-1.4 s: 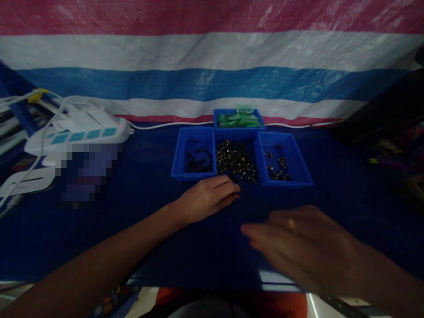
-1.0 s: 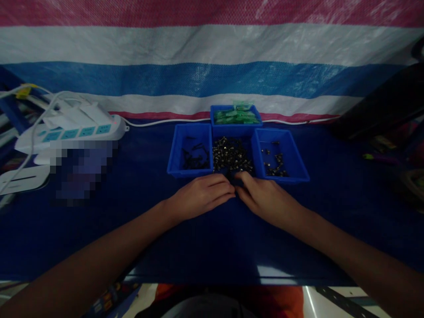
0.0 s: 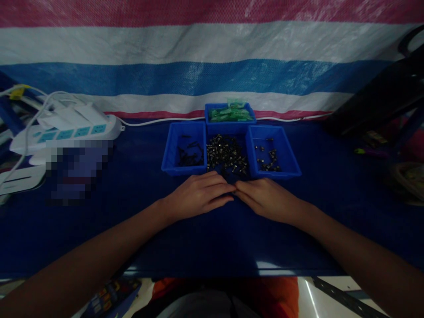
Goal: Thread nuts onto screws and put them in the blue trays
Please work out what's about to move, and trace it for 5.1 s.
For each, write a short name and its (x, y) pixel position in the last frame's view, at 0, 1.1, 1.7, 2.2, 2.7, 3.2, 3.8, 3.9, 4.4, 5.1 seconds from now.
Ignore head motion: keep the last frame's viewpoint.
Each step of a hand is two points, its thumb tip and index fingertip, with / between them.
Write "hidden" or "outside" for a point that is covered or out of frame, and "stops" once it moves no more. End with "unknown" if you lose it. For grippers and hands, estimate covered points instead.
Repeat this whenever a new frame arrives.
small black screw with nut: (234, 192) (230, 192) (233, 192) (231, 199) (230, 195) (232, 195) (231, 198) (231, 196) (231, 195) (218, 180)
left hand: (230, 201)/(237, 190) (225, 196)/(226, 191) (228, 198)/(232, 191) (228, 205)/(222, 204) (224, 198)/(226, 195) (228, 204)/(228, 195) (225, 204)/(227, 198) (225, 201)/(226, 196) (226, 201)/(223, 199) (213, 183)/(217, 178)
right hand: (237, 194)/(241, 200) (238, 196)/(241, 199) (237, 197)/(240, 201) (237, 200)/(242, 205) (237, 198)/(241, 201) (239, 198)/(238, 201) (237, 199)/(239, 202) (237, 198)/(241, 201) (238, 197)/(243, 202) (232, 197)/(227, 190)

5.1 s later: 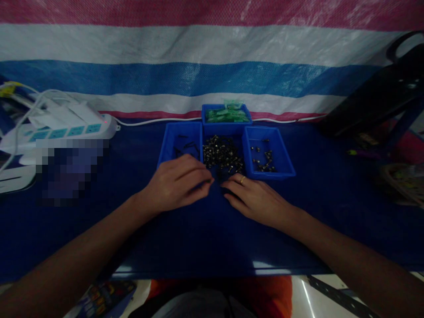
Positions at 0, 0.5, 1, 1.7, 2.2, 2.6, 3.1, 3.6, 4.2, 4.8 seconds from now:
small black screw with nut: hidden hidden hidden hidden hidden hidden hidden (218, 186) (223, 194) (223, 195)
left hand: (209, 183)/(212, 178) (183, 149)/(179, 141) (218, 200)/(216, 199) (218, 196)/(214, 195) (217, 196)/(215, 194) (216, 195)/(214, 193) (215, 190)/(213, 188) (215, 189)/(210, 187) (220, 200)/(214, 195) (218, 198)/(216, 194)
right hand: (228, 197)/(222, 190) (226, 191)/(220, 176) (229, 191)/(220, 179) (228, 193)/(218, 179) (230, 194)/(224, 178) (230, 194)/(223, 178) (230, 201)/(217, 189) (231, 199)/(220, 189) (230, 198)/(229, 199) (230, 198)/(232, 201)

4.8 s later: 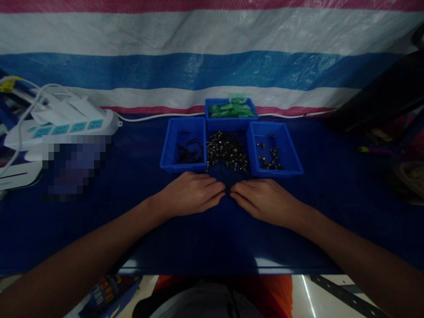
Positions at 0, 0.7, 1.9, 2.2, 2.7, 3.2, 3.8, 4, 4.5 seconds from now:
left hand: (222, 196)/(220, 192) (223, 196)/(220, 191) (223, 195)/(224, 189) (227, 197)/(229, 191) (222, 196)/(224, 194) (226, 193)/(225, 190) (225, 192)/(227, 186) (226, 195)/(226, 190) (228, 195)/(219, 194)

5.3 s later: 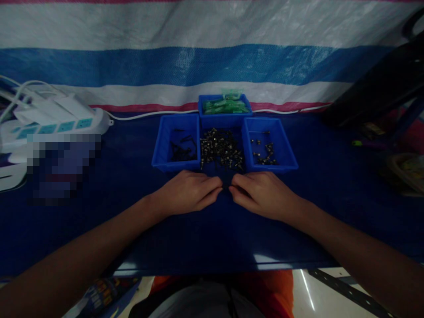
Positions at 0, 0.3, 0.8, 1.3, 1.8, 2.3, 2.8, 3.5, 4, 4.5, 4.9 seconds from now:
left hand: (219, 192)/(216, 191) (217, 191)/(214, 191) (219, 189)/(213, 188) (219, 190)/(213, 189) (219, 191)/(214, 190) (220, 190)/(222, 184) (218, 194)/(221, 190) (219, 192)/(220, 187) stops
right hand: (231, 190)/(239, 193) (230, 191)/(229, 185) (230, 189)/(230, 183) (230, 187)/(232, 186) (229, 194)/(230, 192) (230, 191)/(232, 190) (228, 202)/(231, 197) (234, 193)/(233, 188) (230, 191)/(231, 190) (232, 189)/(233, 189) (231, 191)/(234, 193)

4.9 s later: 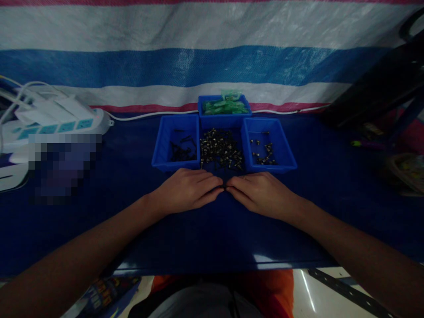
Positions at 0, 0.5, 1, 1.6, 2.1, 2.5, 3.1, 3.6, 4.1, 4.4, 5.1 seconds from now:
left hand: (220, 192)/(219, 187) (220, 193)/(219, 189) (221, 191)/(220, 184) (217, 193)/(221, 190) (218, 191)/(220, 188) (219, 192)/(216, 190) (219, 189)/(210, 190) (218, 190)/(209, 192) (219, 191)/(217, 186) (219, 192)/(223, 186) (218, 194)/(217, 193)
right hand: (231, 190)/(233, 193) (230, 192)/(230, 192) (230, 188)/(234, 190) (229, 191)/(233, 193) (228, 193)/(232, 192) (230, 192)/(232, 188) (230, 191)/(229, 187) (229, 190)/(227, 184) (229, 189)/(232, 190) (228, 193)/(235, 196) (226, 197)/(232, 195)

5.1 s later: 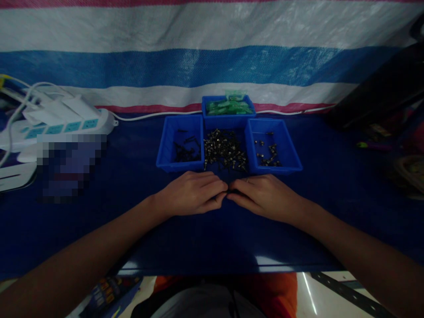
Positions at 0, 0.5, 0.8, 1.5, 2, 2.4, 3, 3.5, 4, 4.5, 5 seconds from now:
small black screw with nut: (228, 192) (228, 187) (227, 185) (230, 187) (228, 188) (228, 186) (230, 186) (213, 167) hidden hidden hidden
left hand: (222, 195)/(221, 194) (225, 193)/(223, 187) (223, 190)/(222, 185) (222, 194)/(231, 184) (224, 193)/(225, 187) (223, 191)/(224, 186) (224, 191)/(232, 185) (206, 174)/(213, 167) (185, 147)/(186, 142) (220, 192)/(218, 186) (222, 185)/(224, 174)
right hand: (231, 198)/(236, 196) (234, 193)/(237, 195) (233, 190)/(235, 191) (234, 191)/(240, 194) (234, 195)/(231, 189) (236, 190)/(233, 188) (235, 189)/(236, 194) (234, 191)/(226, 183) (234, 193)/(223, 180) (234, 194)/(226, 188) (235, 192)/(228, 185)

